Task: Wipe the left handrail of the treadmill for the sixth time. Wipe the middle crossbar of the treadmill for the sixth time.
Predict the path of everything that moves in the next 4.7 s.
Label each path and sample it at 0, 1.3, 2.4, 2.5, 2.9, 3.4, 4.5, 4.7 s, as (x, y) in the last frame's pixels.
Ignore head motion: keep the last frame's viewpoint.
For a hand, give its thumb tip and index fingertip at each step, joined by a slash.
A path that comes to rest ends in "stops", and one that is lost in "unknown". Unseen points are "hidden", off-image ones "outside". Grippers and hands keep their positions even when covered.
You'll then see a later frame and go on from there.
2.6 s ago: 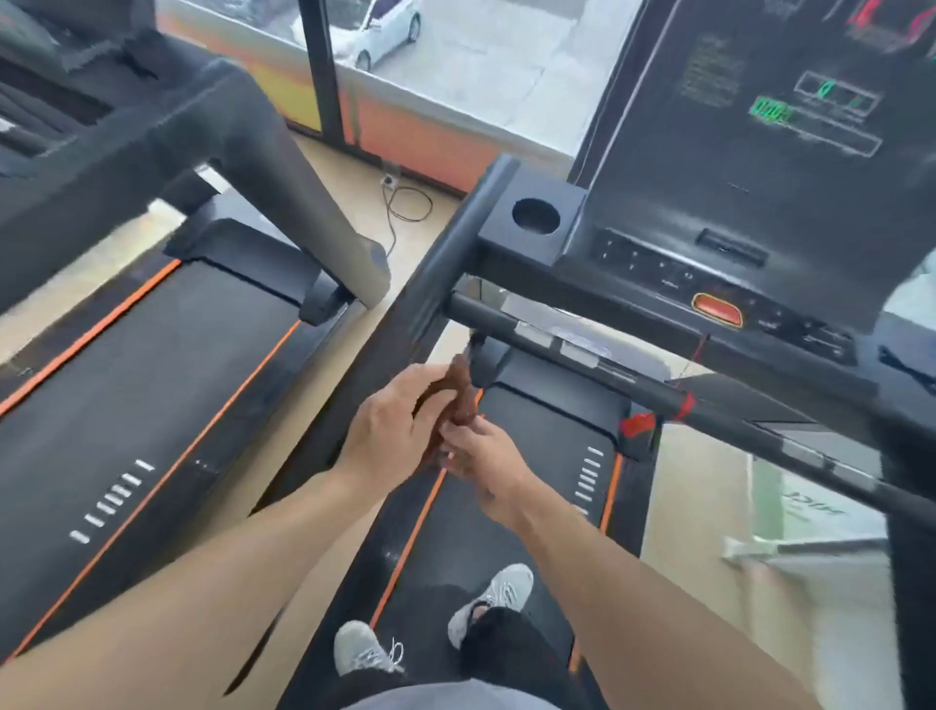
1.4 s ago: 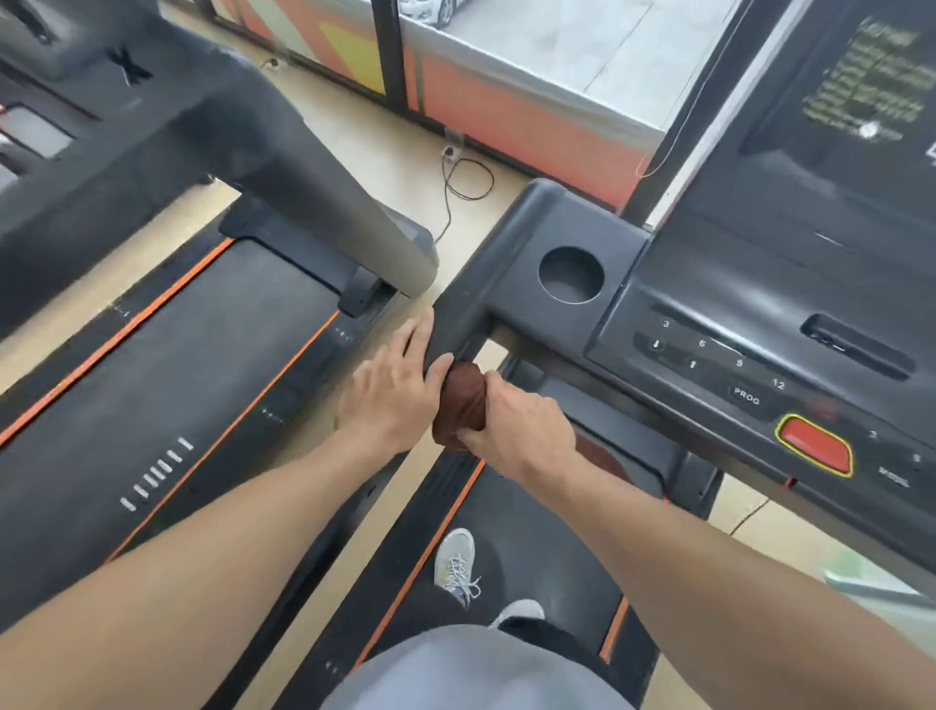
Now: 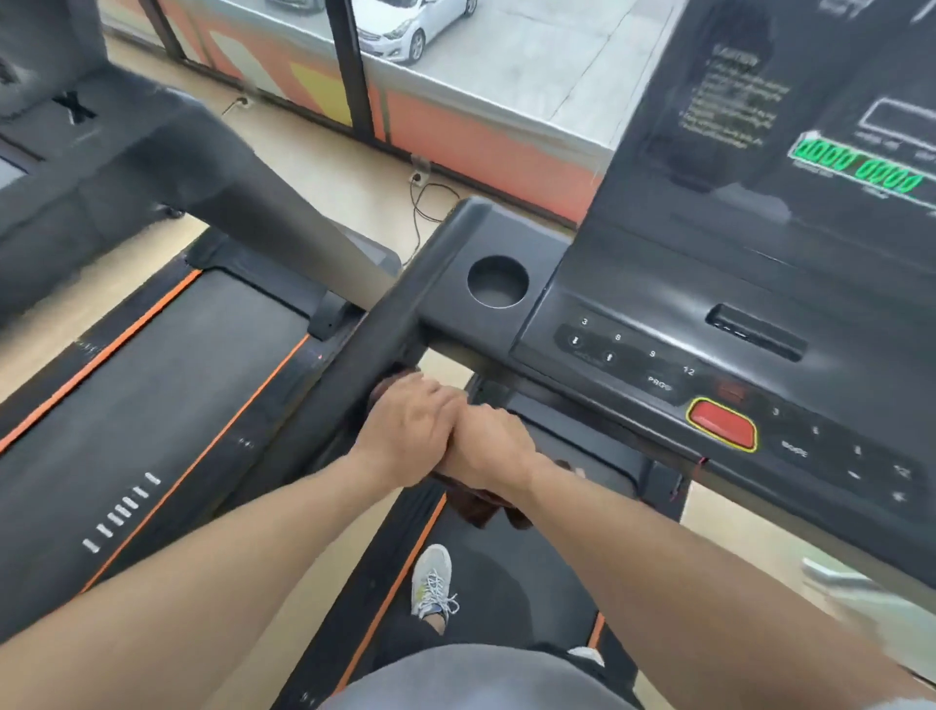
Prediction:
brown cleaning cloth: (465, 486) (457, 444) (920, 638) outside (787, 634) (725, 597) (888, 686) outside
left hand: (445, 400)/(446, 404) (452, 381)/(457, 373) (878, 577)/(903, 581) outside (684, 545)/(670, 539) (674, 536)/(664, 547) (898, 635)/(826, 602) outside/(844, 646)
right hand: (431, 442)/(444, 419) (453, 451)/(472, 433) outside outside (771, 681)/(797, 608) (749, 644)/(756, 599) outside outside

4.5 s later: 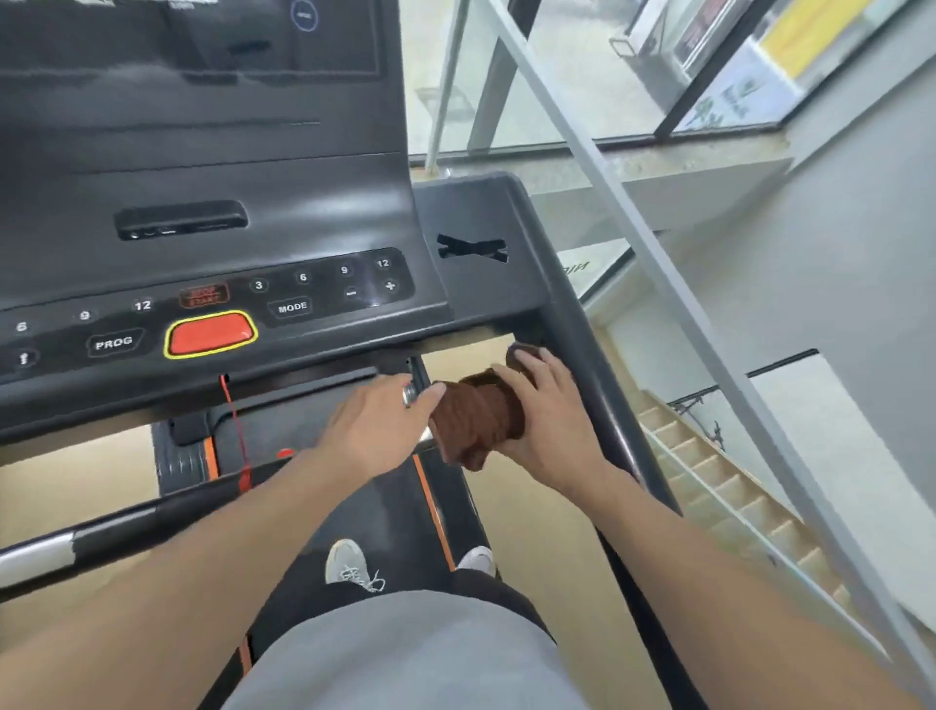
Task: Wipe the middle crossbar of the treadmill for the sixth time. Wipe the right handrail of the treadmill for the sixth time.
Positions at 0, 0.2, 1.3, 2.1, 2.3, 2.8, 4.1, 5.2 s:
brown cleaning cloth: (477, 413) (497, 415) outside (640, 467) (583, 353) (502, 243) (539, 265) (509, 267)
left hand: (439, 386)/(414, 395) (498, 368)/(457, 406) outside/(880, 680) (675, 516)/(635, 467) (607, 382)/(577, 335) (478, 181)/(461, 147) (533, 252)/(510, 213) (478, 242)/(475, 199)
right hand: (490, 444)/(499, 370) (524, 435)/(555, 383) outside (634, 473)/(645, 422) (569, 357)/(578, 310) (493, 179)/(499, 162) (540, 250)/(551, 227) (496, 262)/(475, 218)

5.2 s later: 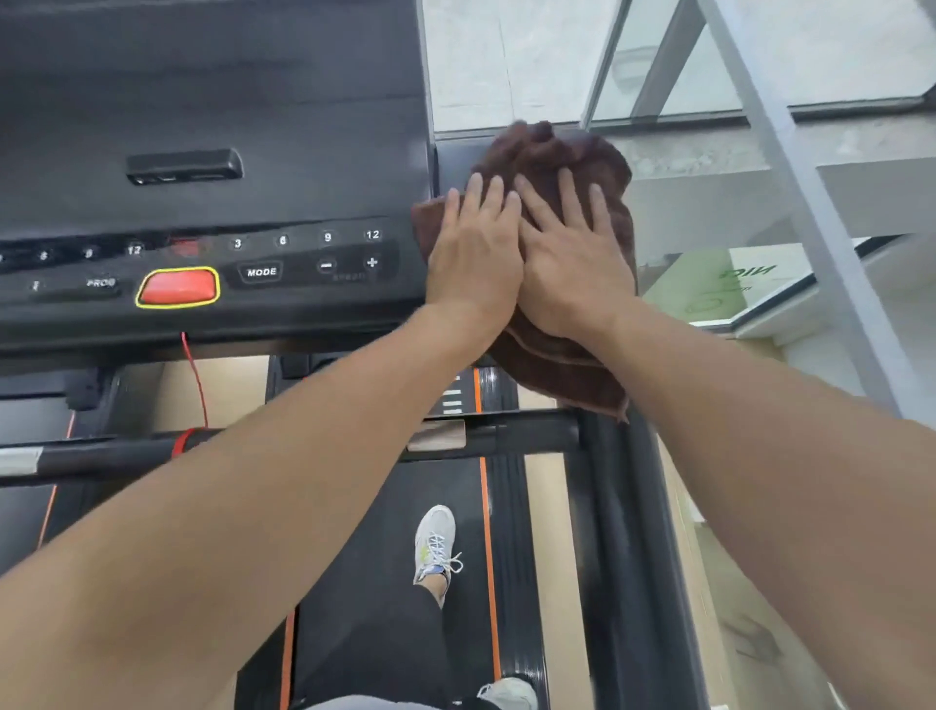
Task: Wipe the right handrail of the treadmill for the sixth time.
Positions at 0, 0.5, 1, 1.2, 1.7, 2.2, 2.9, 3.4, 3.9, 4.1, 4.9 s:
brown cleaning cloth: (534, 256) (547, 210) (586, 342) (604, 504) (603, 544) (589, 370) outside outside (603, 504) (604, 495) outside
left hand: (488, 218)/(501, 162) (491, 130)/(488, 98) (575, 383)/(583, 310) (593, 578)/(601, 487) (603, 542)/(598, 472) (593, 384)/(584, 304) outside outside (573, 507)/(563, 462) (581, 511)/(567, 459) outside
right hand: (507, 246)/(505, 188) (520, 122)/(519, 134) (598, 373)/(641, 323) (609, 549)/(665, 470) (615, 515)/(618, 449) (603, 316)/(606, 271) outside outside (579, 471)/(586, 401) (574, 472)/(575, 392) outside

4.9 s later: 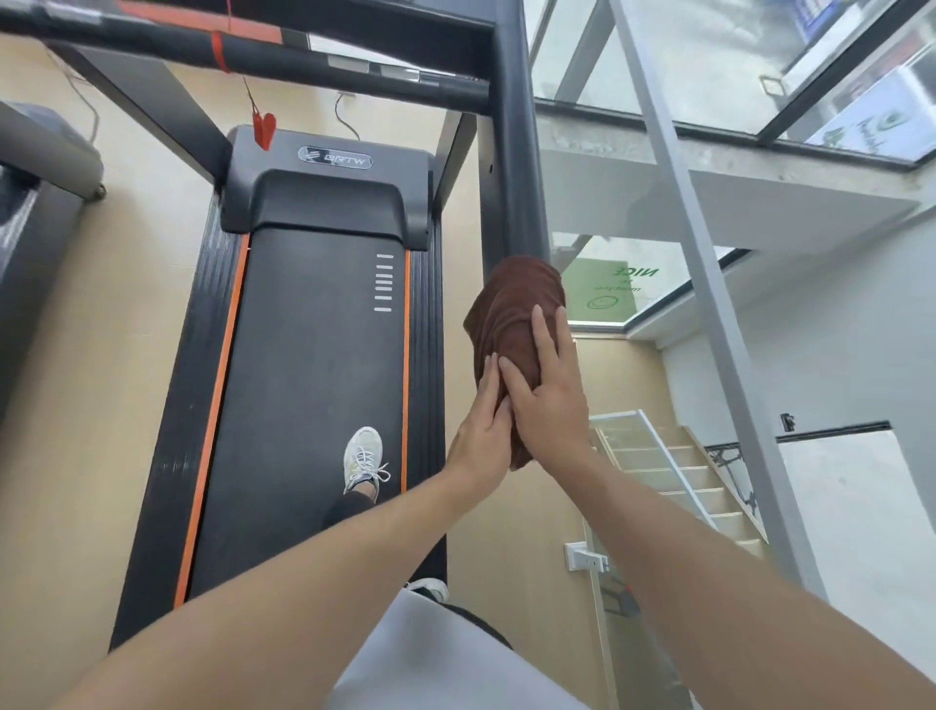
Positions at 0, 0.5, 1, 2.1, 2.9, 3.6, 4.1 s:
brown cleaning cloth: (516, 344) (509, 287) (490, 141) outside (457, 38) (477, 191) (478, 139)
left hand: (507, 389)/(493, 350) (495, 291)/(494, 270) (482, 116)/(493, 88) outside (356, 22)/outside (426, 154)/(436, 130) (389, 180)/(402, 164)
right hand: (505, 356)/(535, 303) (498, 258)/(527, 211) (509, 100)/(524, 81) outside (469, 31)/(460, 11) (475, 193)/(504, 117) (475, 135)/(461, 98)

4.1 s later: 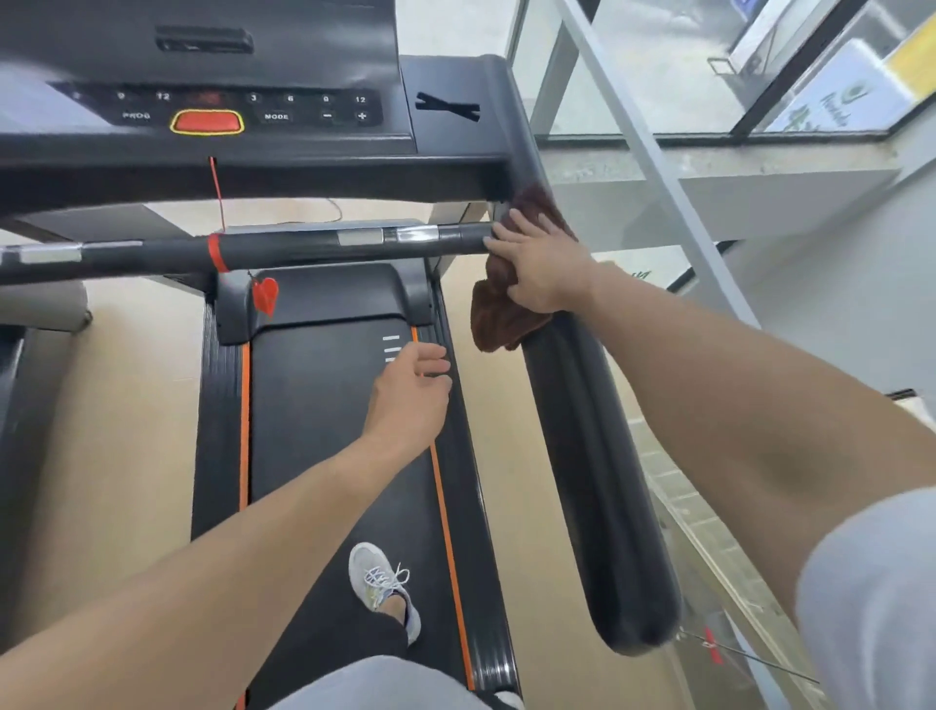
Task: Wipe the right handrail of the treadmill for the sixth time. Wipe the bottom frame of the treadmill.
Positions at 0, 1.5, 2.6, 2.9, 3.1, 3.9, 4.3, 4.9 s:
brown cleaning cloth: (512, 285) outside (822, 526) (734, 468) (691, 424) (720, 413) (632, 325) (583, 246)
left hand: (434, 375)/(444, 351) outside/(876, 670) (810, 507)/(793, 491) (740, 417)/(731, 415) (703, 397)/(695, 394) (701, 370)/(699, 387) (594, 265)/(580, 284) (562, 150)/(546, 178)
right hand: (511, 285)/(486, 243) (836, 674)/(817, 588) (877, 520)/(877, 503) (752, 463)/(734, 444) (709, 424)/(702, 425) (750, 366)/(747, 348) (673, 364)/(677, 357) (622, 318)/(620, 315)

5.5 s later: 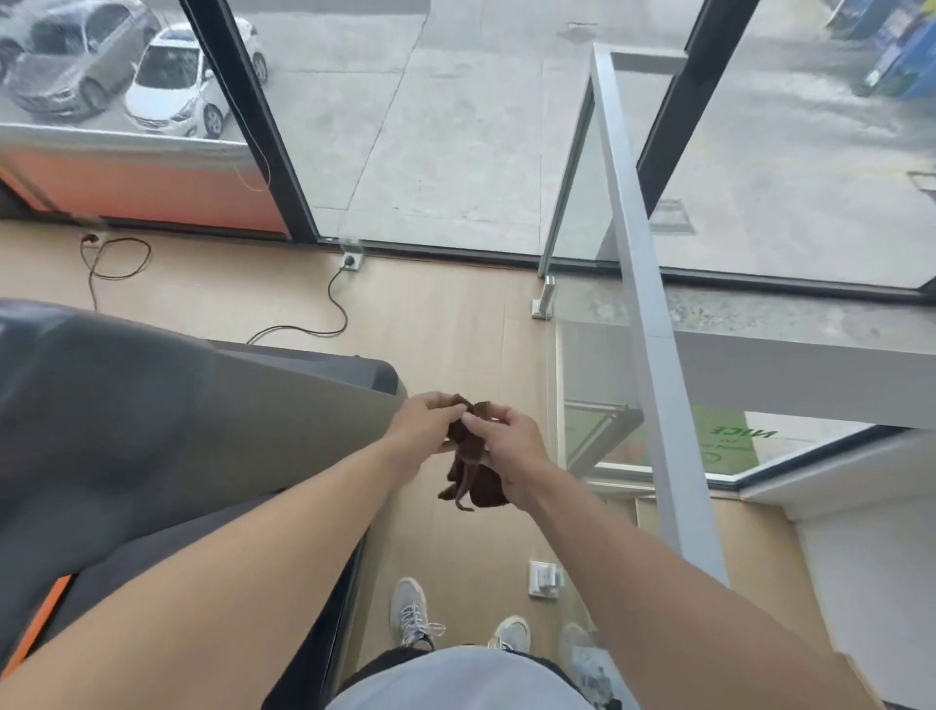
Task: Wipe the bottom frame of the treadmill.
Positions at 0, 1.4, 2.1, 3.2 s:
brown cleaning cloth: (474, 461) (432, 385) (476, 359) (657, 348)
left hand: (460, 413)/(465, 412) (396, 315)/(397, 321) (430, 292)/(429, 303) (587, 269)/(584, 266)
right hand: (463, 422)/(468, 420) (499, 406)/(530, 405) (538, 368)/(569, 369) (727, 308)/(739, 290)

